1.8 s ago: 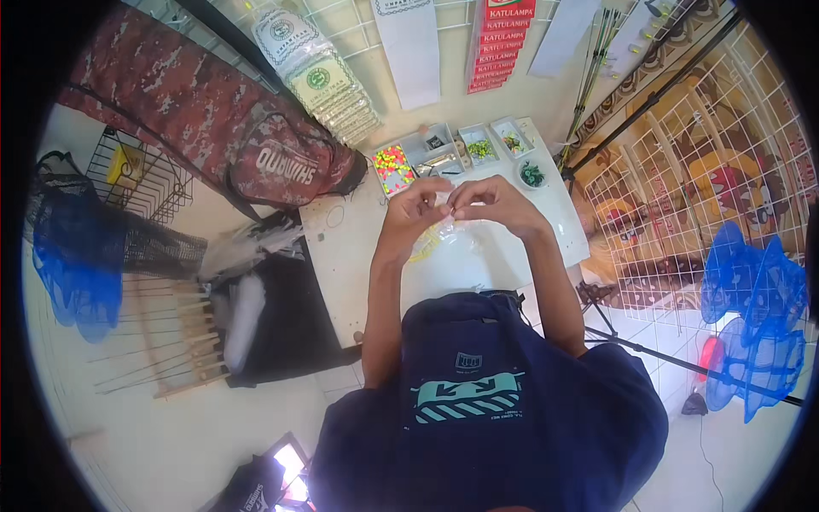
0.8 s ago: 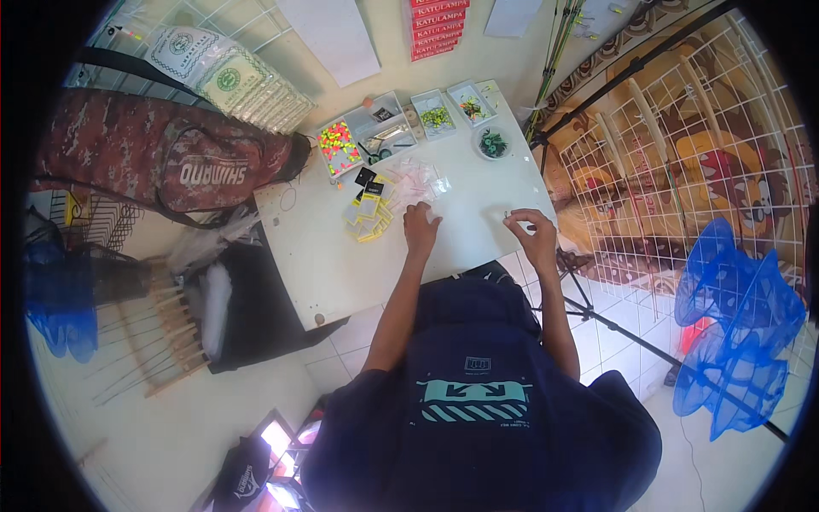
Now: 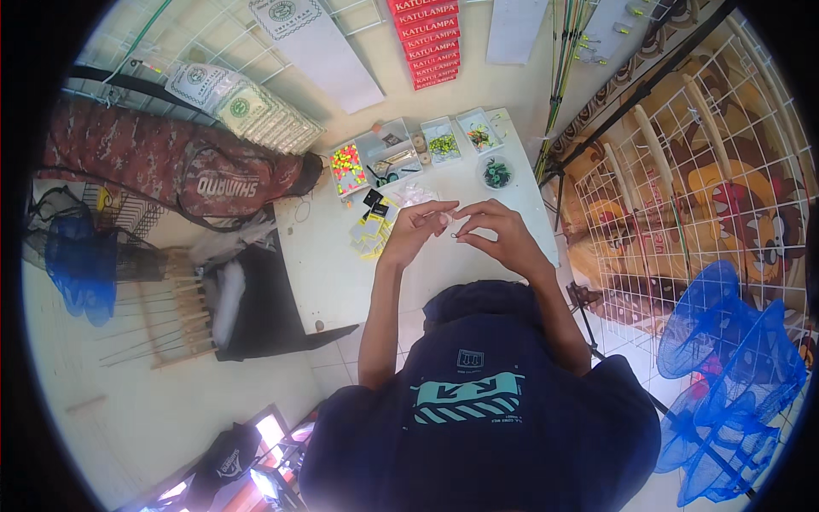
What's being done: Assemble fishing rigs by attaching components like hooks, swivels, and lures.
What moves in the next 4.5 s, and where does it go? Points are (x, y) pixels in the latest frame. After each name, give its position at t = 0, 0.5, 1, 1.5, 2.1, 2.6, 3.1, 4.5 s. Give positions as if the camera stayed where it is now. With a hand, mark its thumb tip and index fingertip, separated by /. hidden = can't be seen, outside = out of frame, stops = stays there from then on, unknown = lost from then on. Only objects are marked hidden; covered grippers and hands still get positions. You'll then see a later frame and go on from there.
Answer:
small clear zip bag: (444, 219) (445, 219) (434, 220) (447, 211) (466, 245) (463, 231) (471, 223) (462, 202)
small orange and yellow float rig: (456, 236) (455, 237) (468, 233) (482, 222) (478, 234) (478, 224) (479, 224) (467, 190)
left hand: (449, 220)/(456, 205) (446, 208)/(451, 202) (446, 217)/(446, 201) (442, 220)/(440, 210) (454, 250)/(456, 243) (448, 238)/(450, 234) (478, 241)/(474, 200) (473, 213)/(457, 187)
right hand: (464, 243)/(463, 234) (460, 245)/(458, 239) (468, 241)/(468, 239) (488, 223)/(483, 222) (475, 234)/(471, 234) (475, 219)/(470, 220) (481, 211)/(471, 212) (471, 189)/(465, 184)

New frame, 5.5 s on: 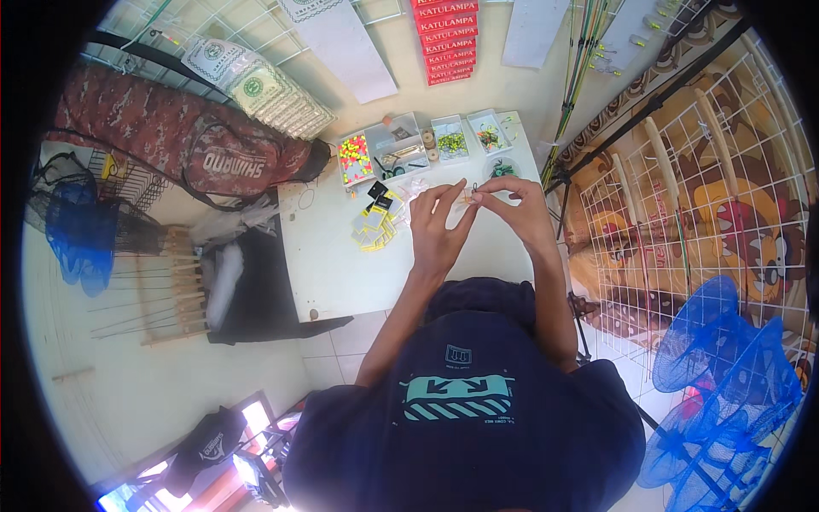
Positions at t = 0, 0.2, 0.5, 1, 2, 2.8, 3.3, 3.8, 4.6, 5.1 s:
small clear zip bag: (468, 198) (467, 200) (465, 199) (464, 199) (465, 200) (466, 202) (469, 208) (473, 208) (480, 214) (474, 220)
small orange and yellow float rig: (470, 196) (467, 198) (462, 199) (460, 202) (461, 204) (461, 206) (466, 209) (470, 209) (480, 221) (473, 226)
left hand: (473, 208)/(463, 184) (473, 207)/(463, 184) (473, 206)/(463, 183) (473, 207)/(461, 182) (474, 211)/(465, 184) (474, 211)/(464, 185) (474, 217)/(468, 189) (477, 217)/(469, 190) (471, 214)/(473, 205) (470, 210)/(472, 207)
right hand: (479, 199)/(478, 192) (476, 199)/(477, 192) (476, 197)/(476, 189) (479, 197)/(478, 188) (478, 197)/(480, 190) (486, 205)/(487, 196) (473, 218)/(476, 205) (480, 215)/(481, 201) (484, 212)/(486, 199) (482, 215)/(483, 209)

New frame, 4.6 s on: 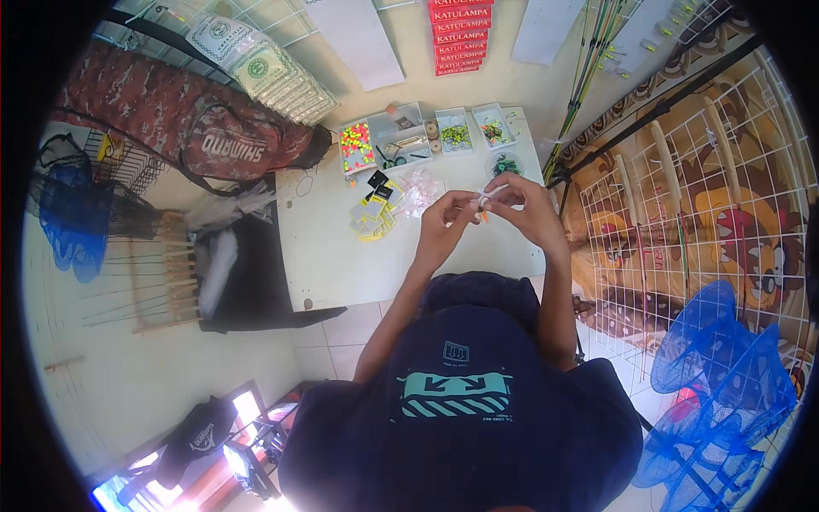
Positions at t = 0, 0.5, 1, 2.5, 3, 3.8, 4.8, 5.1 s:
small clear zip bag: (484, 207) (478, 213) (482, 207) (402, 230) (342, 239) (333, 216) (336, 187) (338, 183)
small orange and yellow float rig: (484, 215) (477, 219) (484, 212) (405, 236) (345, 245) (336, 218) (339, 190) (341, 186)
left hand: (475, 207)/(477, 199) (474, 203)/(476, 200) (471, 199)/(470, 198) (409, 223)/(407, 223) (354, 230)/(353, 229) (345, 234)/(335, 217) (357, 215)/(348, 190) (358, 211)/(351, 187)
right hand: (488, 206)/(491, 193) (486, 209)/(487, 202) (487, 198)/(492, 182) (417, 221)/(420, 203) (363, 227)/(368, 214) (384, 238)/(383, 230) (372, 241)/(370, 238) (365, 231)/(364, 228)

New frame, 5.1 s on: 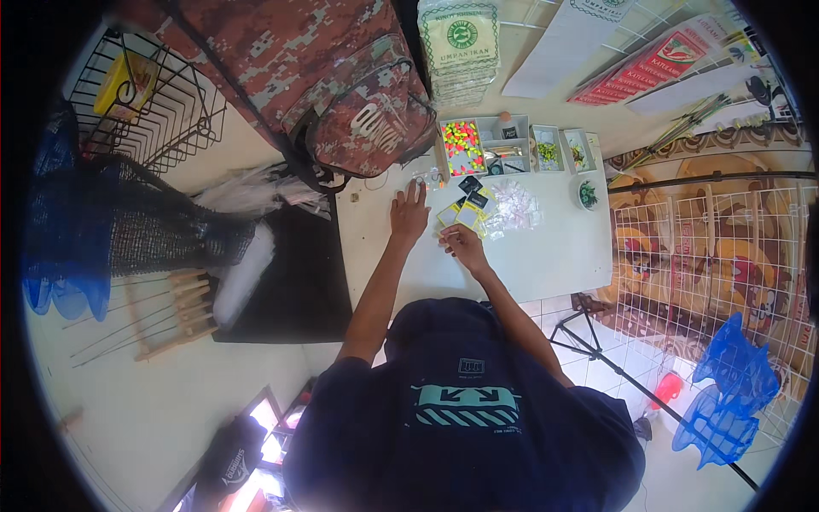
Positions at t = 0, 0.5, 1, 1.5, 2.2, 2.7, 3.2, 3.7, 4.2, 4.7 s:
small clear zip bag: hidden hidden hidden hidden hidden hidden hidden hidden (519, 221) (539, 237)
left hand: (427, 210)/(421, 184) (427, 210)/(423, 183) (427, 210)/(424, 183) (426, 209)/(421, 183) (429, 210)/(423, 184) (427, 218)/(419, 189) (443, 242)/(439, 218) (464, 252)/(459, 231) (505, 268)/(498, 249) (536, 253)/(530, 245)
right hand: (447, 237)/(443, 233) (447, 240)/(443, 238) (449, 242)/(445, 240) (451, 242)/(448, 240) (454, 241)/(449, 240) (457, 241)/(453, 240) (506, 236)/(512, 225) (527, 228)/(531, 218) (525, 231)/(524, 216) (541, 238)/(540, 233)

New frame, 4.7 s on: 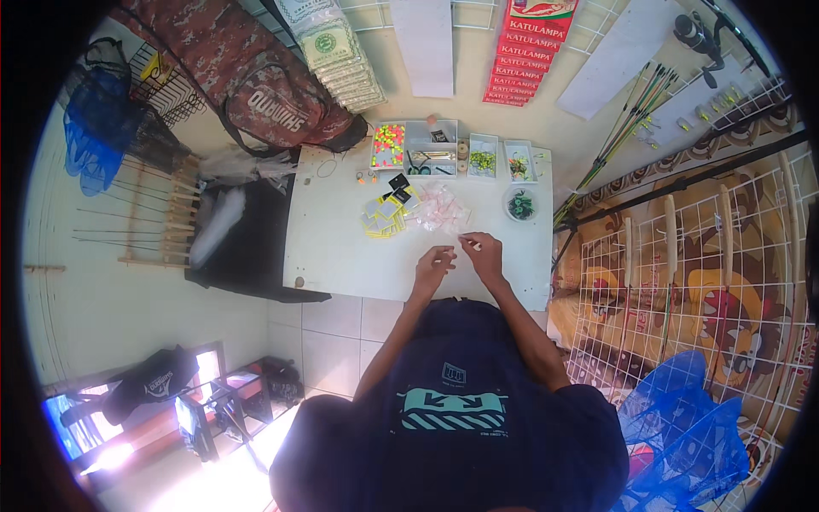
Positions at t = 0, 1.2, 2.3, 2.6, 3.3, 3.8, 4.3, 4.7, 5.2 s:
left hand: (451, 255)/(451, 248) (450, 243)/(447, 243) (465, 241)/(461, 241) (464, 240)/(461, 238) (469, 243)/(466, 240) (477, 262)/(477, 236) (480, 251)/(477, 232) (473, 246)/(469, 226) (470, 240)/(465, 222)
right hand: (461, 242)/(463, 238) (452, 250)/(454, 238) (467, 246)/(468, 246) (467, 242)/(469, 241) (468, 249)/(472, 249) (481, 251)/(479, 250) (523, 206)/(520, 207) (535, 180)/(541, 181) (536, 171)/(537, 167)

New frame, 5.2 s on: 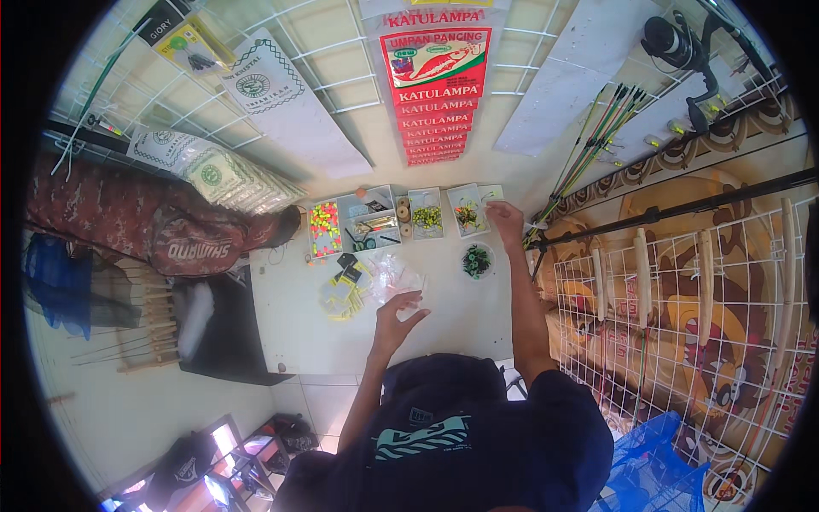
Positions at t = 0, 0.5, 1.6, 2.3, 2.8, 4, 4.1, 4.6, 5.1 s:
small clear zip bag: (409, 308) (406, 311) (404, 310) (404, 296) (413, 290) (421, 301) (419, 304) (430, 300) (429, 308)
thin small fishing rig piece: hidden (488, 200) (489, 209) (477, 211) (428, 283) (435, 293) (437, 295) (442, 301) (443, 304)
left hand: (427, 314)/(419, 294) (424, 313)/(415, 294) (423, 312)/(412, 294) (419, 303)/(408, 283) (430, 299)/(418, 273) (431, 299)/(429, 291) (431, 301)/(430, 294) (439, 314)/(431, 287) (440, 322)/(436, 298)
right hand: (490, 209)/(490, 203) (493, 200)/(494, 193) (493, 216)/(493, 209) (479, 213)/(480, 205) (432, 281)/(427, 277) (439, 299)/(443, 296) (440, 300)/(444, 298) (446, 294)/(452, 288) (444, 306)/(450, 299)

